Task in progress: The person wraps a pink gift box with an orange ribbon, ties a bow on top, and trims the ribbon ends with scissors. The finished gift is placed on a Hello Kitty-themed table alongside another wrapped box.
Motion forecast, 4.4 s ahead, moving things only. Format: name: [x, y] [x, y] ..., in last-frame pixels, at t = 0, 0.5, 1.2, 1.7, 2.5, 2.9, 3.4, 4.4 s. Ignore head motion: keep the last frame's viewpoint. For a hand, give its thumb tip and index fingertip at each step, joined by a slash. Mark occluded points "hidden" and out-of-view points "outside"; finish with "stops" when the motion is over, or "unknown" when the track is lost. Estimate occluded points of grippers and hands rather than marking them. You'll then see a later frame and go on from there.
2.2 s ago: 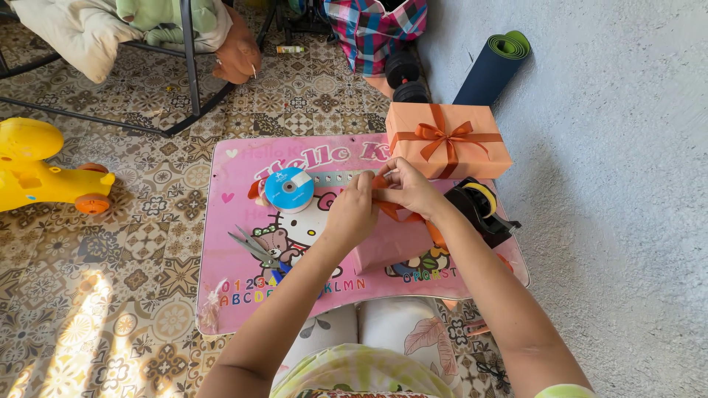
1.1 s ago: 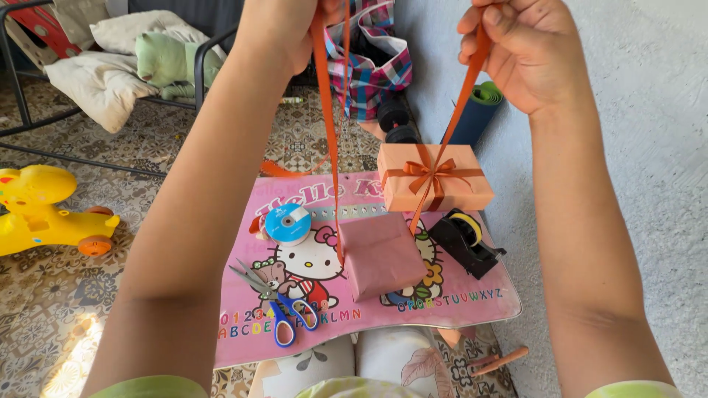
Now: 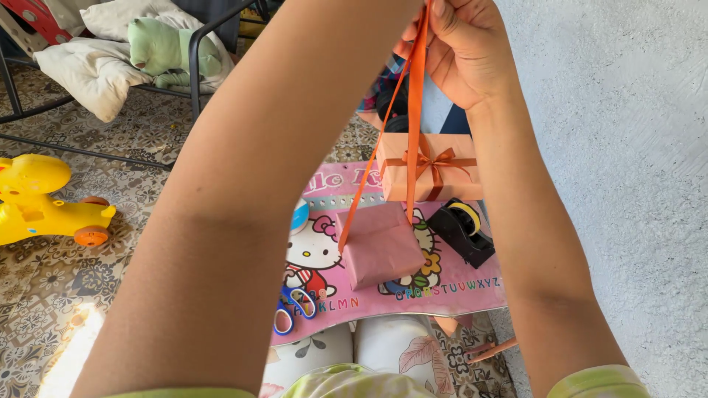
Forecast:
long orange satin ribbon: [415, 111] [418, 131] [439, 192] [425, 233] [409, 237] [409, 241] [396, 237] [379, 238]
left hand: [319, 27]/[340, 17] [380, 175]/[387, 162] [357, 199]/[370, 205] [324, 224]/[322, 221] [361, 222]/[359, 206] [356, 230]/[364, 215] [376, 238]/[372, 230] [372, 241]/[369, 230]
right hand: [439, 5]/[429, 19] [461, 25]/[448, 31] [652, 90]/[624, 83] [686, 197]/[675, 195] [660, 188]/[650, 192] [605, 191]/[627, 181] [592, 153]/[603, 151] [394, 247]/[402, 235]

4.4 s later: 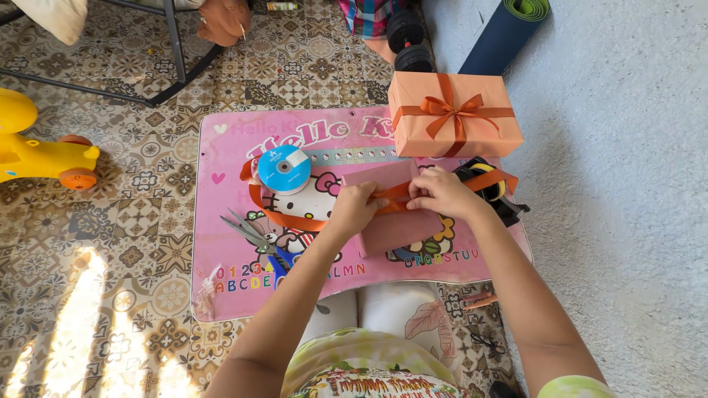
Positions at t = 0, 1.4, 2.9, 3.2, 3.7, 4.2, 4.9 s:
pink wrapped gift box: [393, 208] [391, 205] [395, 240] [396, 252] [398, 259] [396, 260] [420, 210]
long orange satin ribbon: [394, 199] [395, 190] [392, 227] [392, 236] [396, 244] [393, 250] [400, 233]
left hand: [386, 203]/[383, 190] [382, 202]/[376, 195] [382, 236]/[358, 226] [385, 243]/[359, 224] [389, 250]/[363, 234] [380, 256]/[362, 228] [381, 245]/[375, 181]
right hand: [410, 209]/[418, 196] [419, 175]/[421, 171] [401, 199]/[404, 199] [405, 204]/[413, 206] [437, 224]/[436, 230] [439, 216]/[440, 225] [439, 200]/[429, 192]

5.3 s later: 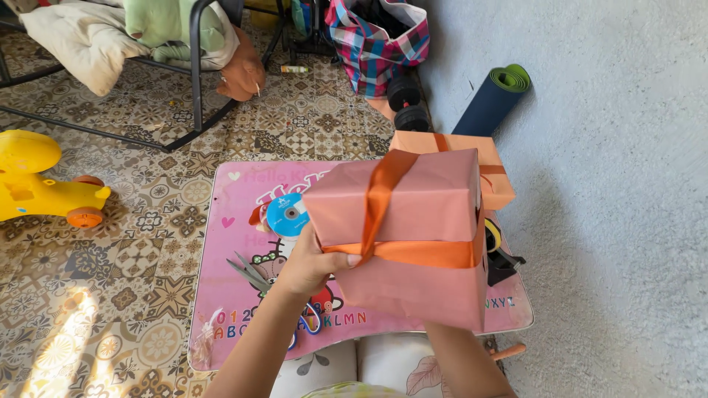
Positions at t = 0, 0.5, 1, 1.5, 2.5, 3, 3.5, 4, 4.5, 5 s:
pink wrapped gift box: [400, 234] [350, 206] [378, 188] [375, 203] [399, 283] [396, 283] [401, 283] [402, 280] stops
long orange satin ribbon: [371, 250] [329, 220] [369, 198] [380, 207] [394, 262] [390, 261] [392, 262] [400, 262] stops
left hand: [354, 259]/[353, 212] [316, 233]/[311, 193] [353, 212]/[332, 170] [367, 217]/[334, 181] [381, 263]/[387, 245] [381, 262]/[389, 259] [389, 262]/[382, 259] [395, 265]/[392, 259] [393, 258]/[388, 255] [394, 258]/[387, 257]
right hand: [403, 249]/[396, 246] [400, 222]/[395, 224] [385, 273]/[381, 276] [416, 319]/[423, 319] [410, 204]/[415, 198] [403, 197]/[413, 190] [405, 284]/[411, 280] [395, 290]/[399, 272] [400, 285]/[405, 266] [400, 284]/[404, 270]

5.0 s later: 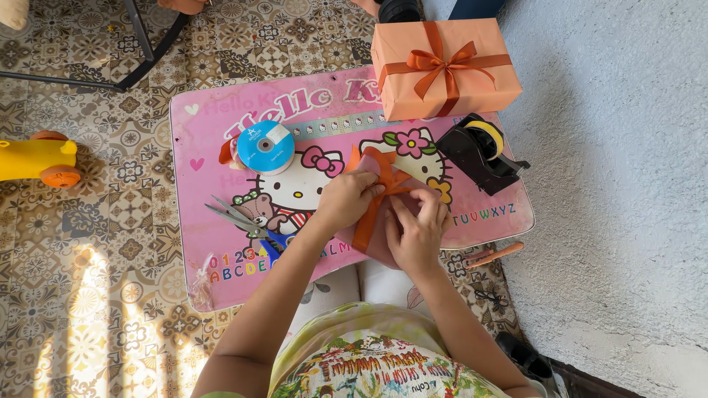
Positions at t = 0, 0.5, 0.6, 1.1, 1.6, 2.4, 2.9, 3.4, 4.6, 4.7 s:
pink wrapped gift box: [387, 208] [385, 210] [384, 210] [378, 212] [375, 210] [372, 210] [369, 221] stops
long orange satin ribbon: [386, 188] [382, 192] [383, 193] [381, 194] [379, 193] [377, 198] [376, 217] [378, 215] [370, 212] [372, 213]
left hand: [381, 188]/[375, 187] [376, 183]/[366, 169] [376, 185]/[368, 171] [375, 194]/[371, 192] [372, 196]/[369, 195] [371, 199]/[367, 196] [350, 197]/[342, 188] [341, 176]/[331, 177] [335, 179]/[324, 185] [343, 191]/[327, 188]
right hand: [389, 215]/[393, 200] [385, 207]/[388, 199] [385, 208]/[389, 201] [386, 207]/[385, 199] [385, 202]/[390, 200] [382, 208]/[388, 207] [392, 230]/[397, 227] [381, 235]/[386, 234] [421, 224]/[428, 222] [425, 220]/[433, 218]

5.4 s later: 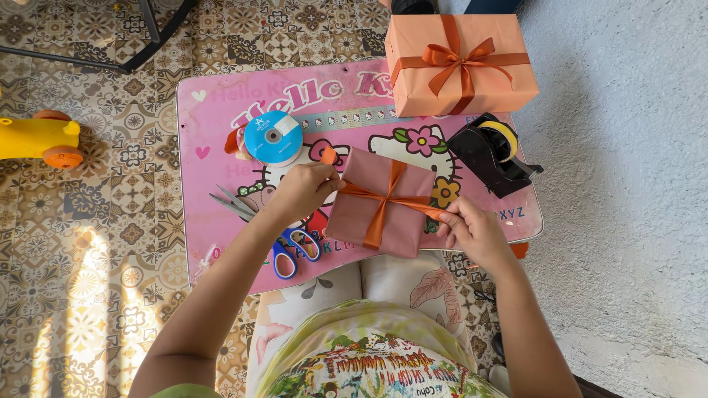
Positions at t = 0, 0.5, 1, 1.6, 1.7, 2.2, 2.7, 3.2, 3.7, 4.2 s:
long orange satin ribbon: [386, 199] [380, 201] [391, 201] [389, 200] [390, 201] [394, 194] [397, 196] [404, 192] [398, 186] [405, 188]
left hand: [341, 184]/[334, 183] [333, 186]/[325, 186] [342, 196]/[339, 204] [372, 188]/[381, 197] [380, 181]/[386, 193] [391, 189]/[405, 165] [398, 184]/[396, 164] [397, 191]/[388, 172] [390, 180]/[384, 170] [396, 191]/[387, 175]
right hand: [441, 216]/[447, 220] [438, 222]/[443, 228] [400, 234]/[404, 240] [388, 255]/[395, 253] [389, 256]/[396, 252] [392, 256]/[398, 254] [426, 243]/[432, 248] [413, 180]/[425, 179] [403, 225]/[398, 220] [445, 166]/[456, 166]

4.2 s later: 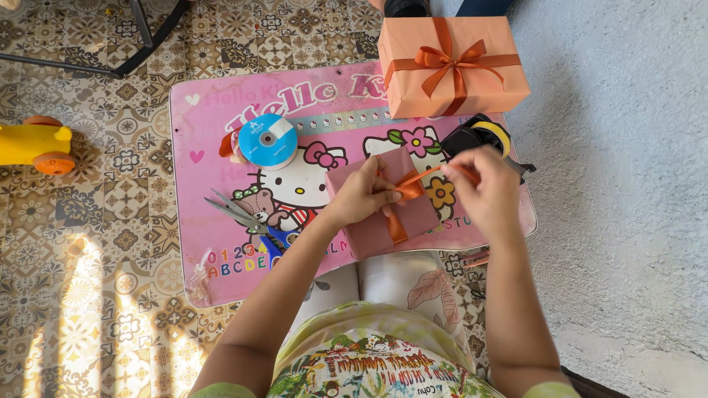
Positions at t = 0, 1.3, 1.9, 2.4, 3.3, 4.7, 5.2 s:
left hand: [394, 193]/[385, 178] [384, 181]/[379, 167] [387, 189]/[386, 171] [391, 197]/[388, 175] [382, 188]/[376, 173] [374, 182]/[370, 170] [389, 203]/[389, 186]
right hand: [443, 168]/[453, 168] [405, 229]/[400, 225] [412, 190]/[413, 175] [410, 187]/[413, 189] [411, 188]/[416, 191] [413, 191]/[418, 191] [413, 194]/[420, 186]

